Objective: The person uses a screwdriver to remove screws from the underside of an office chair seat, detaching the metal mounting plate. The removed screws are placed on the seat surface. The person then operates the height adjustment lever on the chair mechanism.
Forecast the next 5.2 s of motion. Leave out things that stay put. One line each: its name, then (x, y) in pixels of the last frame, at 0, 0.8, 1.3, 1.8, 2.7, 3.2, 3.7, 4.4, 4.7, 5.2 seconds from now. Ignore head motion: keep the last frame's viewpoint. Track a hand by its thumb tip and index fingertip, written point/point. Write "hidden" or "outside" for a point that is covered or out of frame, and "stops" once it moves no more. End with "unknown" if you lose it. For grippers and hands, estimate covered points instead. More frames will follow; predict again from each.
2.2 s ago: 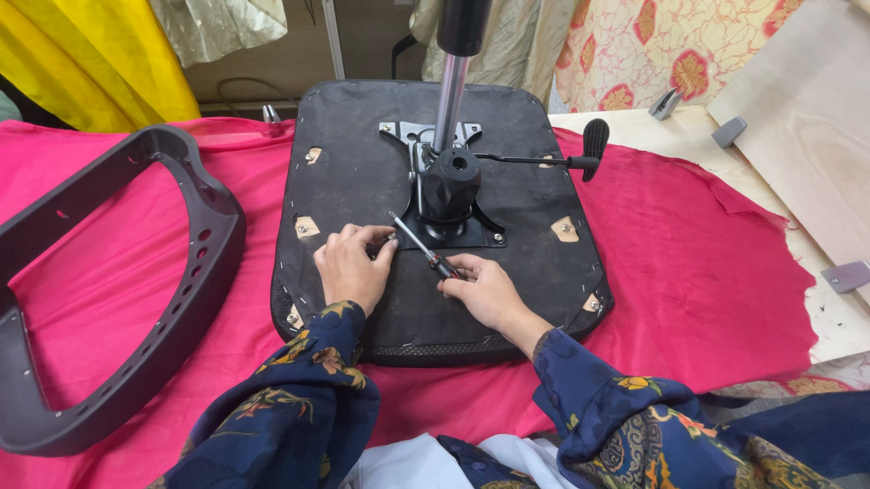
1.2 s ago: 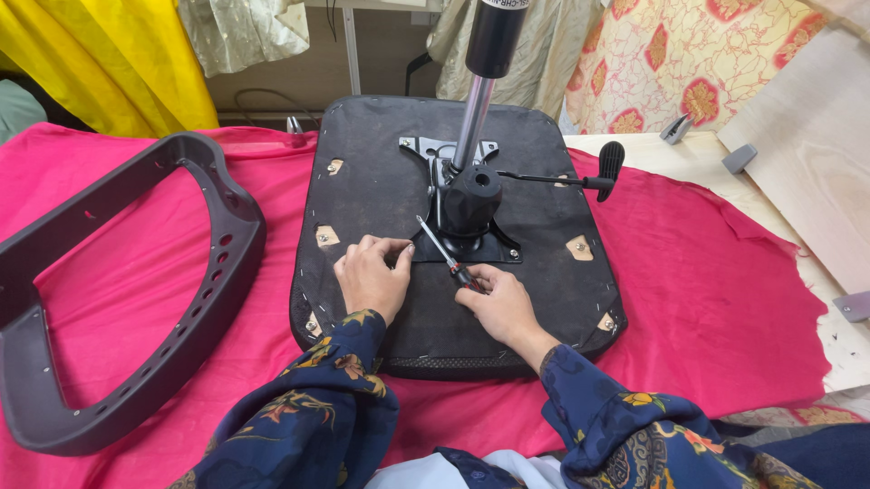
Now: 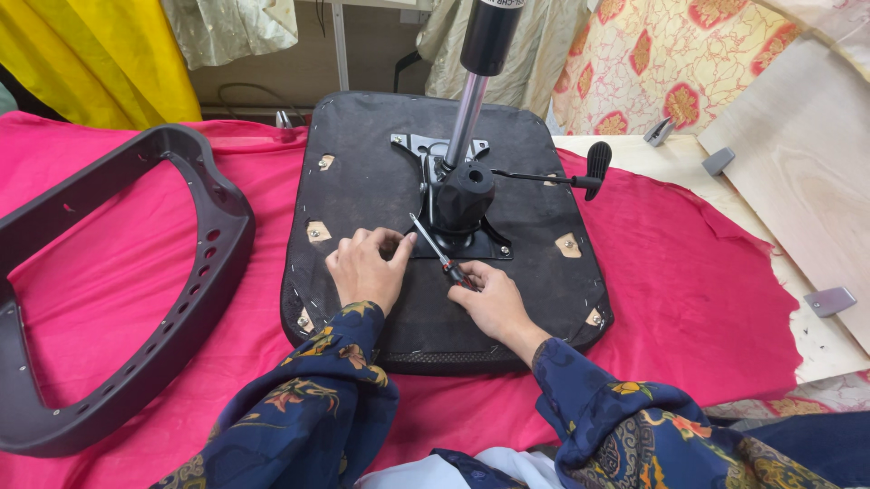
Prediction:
screwdriver with red and black handle: (446, 262) (446, 264) (446, 264) (445, 263) (443, 263) (442, 263) (443, 263) (440, 276) (436, 284) (430, 279)
silver screw: (406, 238) (406, 242) (407, 243) (406, 243) (405, 243) (404, 241) (404, 241) (394, 239) (391, 241) (383, 241)
left hand: (411, 240)/(400, 246) (402, 245)/(406, 239) (411, 250)/(407, 233) (409, 248)/(400, 243) (410, 251)/(406, 238) (409, 246)/(398, 246) (405, 249)/(403, 240) (405, 240)/(395, 238) (397, 246)/(392, 236) (395, 240)/(376, 249)
right hand: (452, 292)/(455, 276) (453, 298)/(457, 277) (454, 299)/(458, 277) (453, 300)/(457, 281) (452, 299)/(456, 278) (450, 297)/(454, 276) (454, 298)/(455, 279) (459, 314)/(451, 292) (458, 317)/(450, 298) (449, 312)/(444, 293)

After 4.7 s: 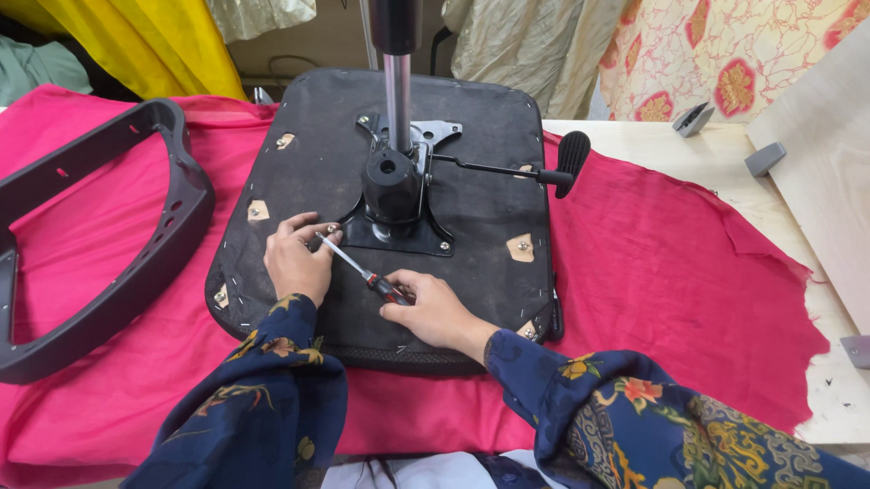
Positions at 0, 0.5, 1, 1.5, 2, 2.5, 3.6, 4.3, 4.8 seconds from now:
screwdriver with red and black handle: (368, 276) (363, 270) (371, 257) (376, 249) (380, 245) (380, 246) (385, 248) stops
left hand: (338, 234)/(333, 224) (333, 228)/(313, 238) (326, 235)/(321, 227) (332, 231)/(317, 235) (323, 237)/(321, 226) (332, 229)/(318, 231) (326, 235)/(324, 223) (333, 231)/(322, 232) (329, 232)/(320, 233)
right hand: (386, 311)/(386, 290) (379, 305)/(381, 285) (384, 293)/(386, 275) (384, 283)/(381, 272) (387, 278)/(383, 269) (386, 278)/(383, 269) (389, 279)/(387, 269) stops

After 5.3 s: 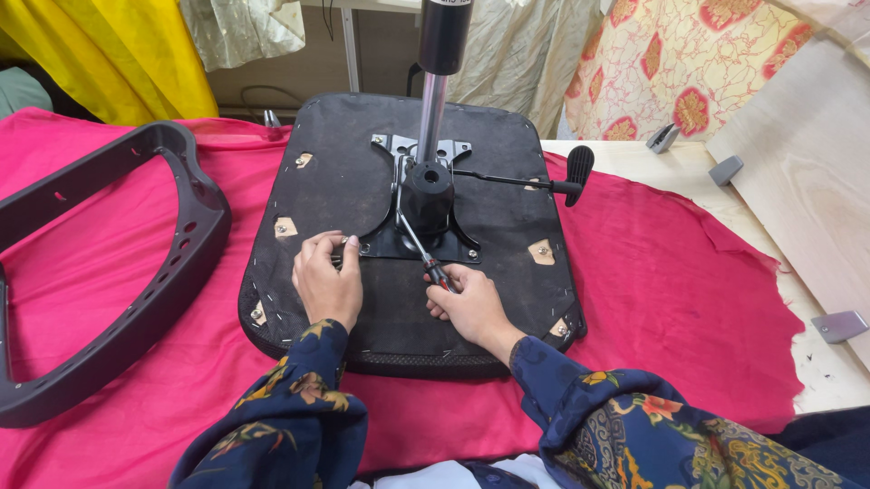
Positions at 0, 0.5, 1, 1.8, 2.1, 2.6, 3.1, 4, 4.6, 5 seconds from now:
screwdriver with red and black handle: (427, 258) (428, 259) (476, 279) (521, 230) (515, 225) (501, 207) (501, 201) (500, 202) (502, 205) (495, 212)
silver screw: (345, 240) (328, 259) stops
left hand: (355, 240)/(348, 245) (337, 259)/(328, 241) (436, 275)/(425, 241) (480, 262)/(469, 244) (481, 263)/(470, 246) (479, 261)/(472, 246) (476, 260)/(468, 246) stops
right hand: (431, 288)/(427, 280) (431, 289)/(428, 281) (489, 294)/(485, 290) (527, 228)/(544, 195) (518, 223)/(532, 184) (506, 191)/(524, 153) (516, 174)/(527, 141) (518, 166)/(521, 150) (522, 171)/(524, 156) (497, 186)/(504, 170)

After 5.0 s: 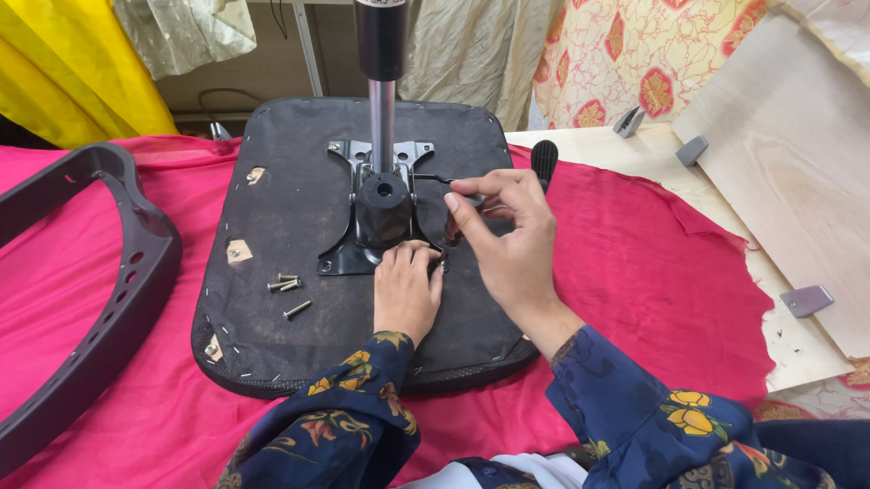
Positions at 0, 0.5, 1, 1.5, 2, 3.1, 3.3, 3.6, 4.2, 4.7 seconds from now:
screwdriver with red and black handle: (455, 228) (469, 217) (474, 207) (484, 210) (481, 213) (479, 210) (476, 208) (471, 209) (476, 201) (478, 201)
right hand: (455, 201)/(461, 184) (461, 203)/(466, 184) (471, 201)/(474, 178) (493, 195)/(487, 172) (490, 200)/(489, 173) (486, 192)/(481, 169) (477, 195)/(479, 174) (475, 189)/(471, 171) (466, 194)/(463, 176) (467, 195)/(468, 175)

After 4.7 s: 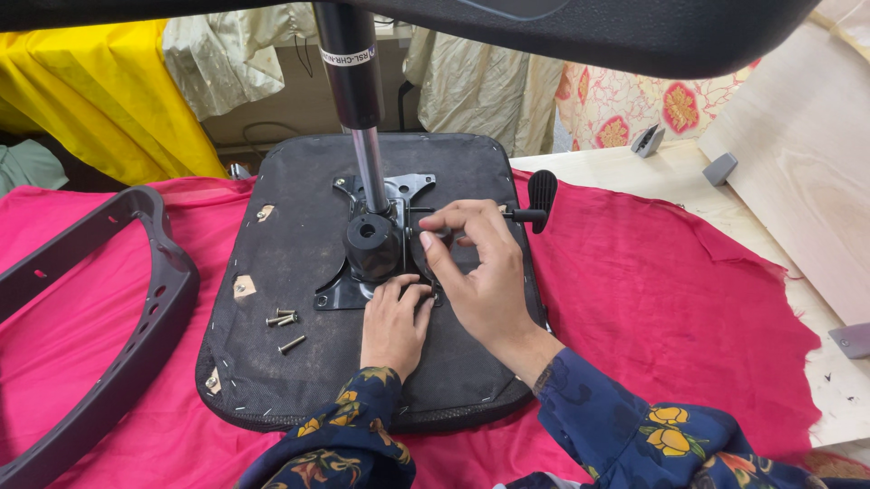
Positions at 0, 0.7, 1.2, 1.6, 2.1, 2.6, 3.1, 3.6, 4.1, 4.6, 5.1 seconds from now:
right hand: (432, 239)/(432, 219) (443, 235)/(433, 215) (429, 237)/(424, 216) (423, 239)/(423, 219) (422, 253)/(420, 235) (452, 230)/(440, 214) (439, 239)/(433, 214) (450, 221)/(445, 208) (432, 232)/(434, 216) (421, 242)/(425, 219) (434, 233)/(433, 215)

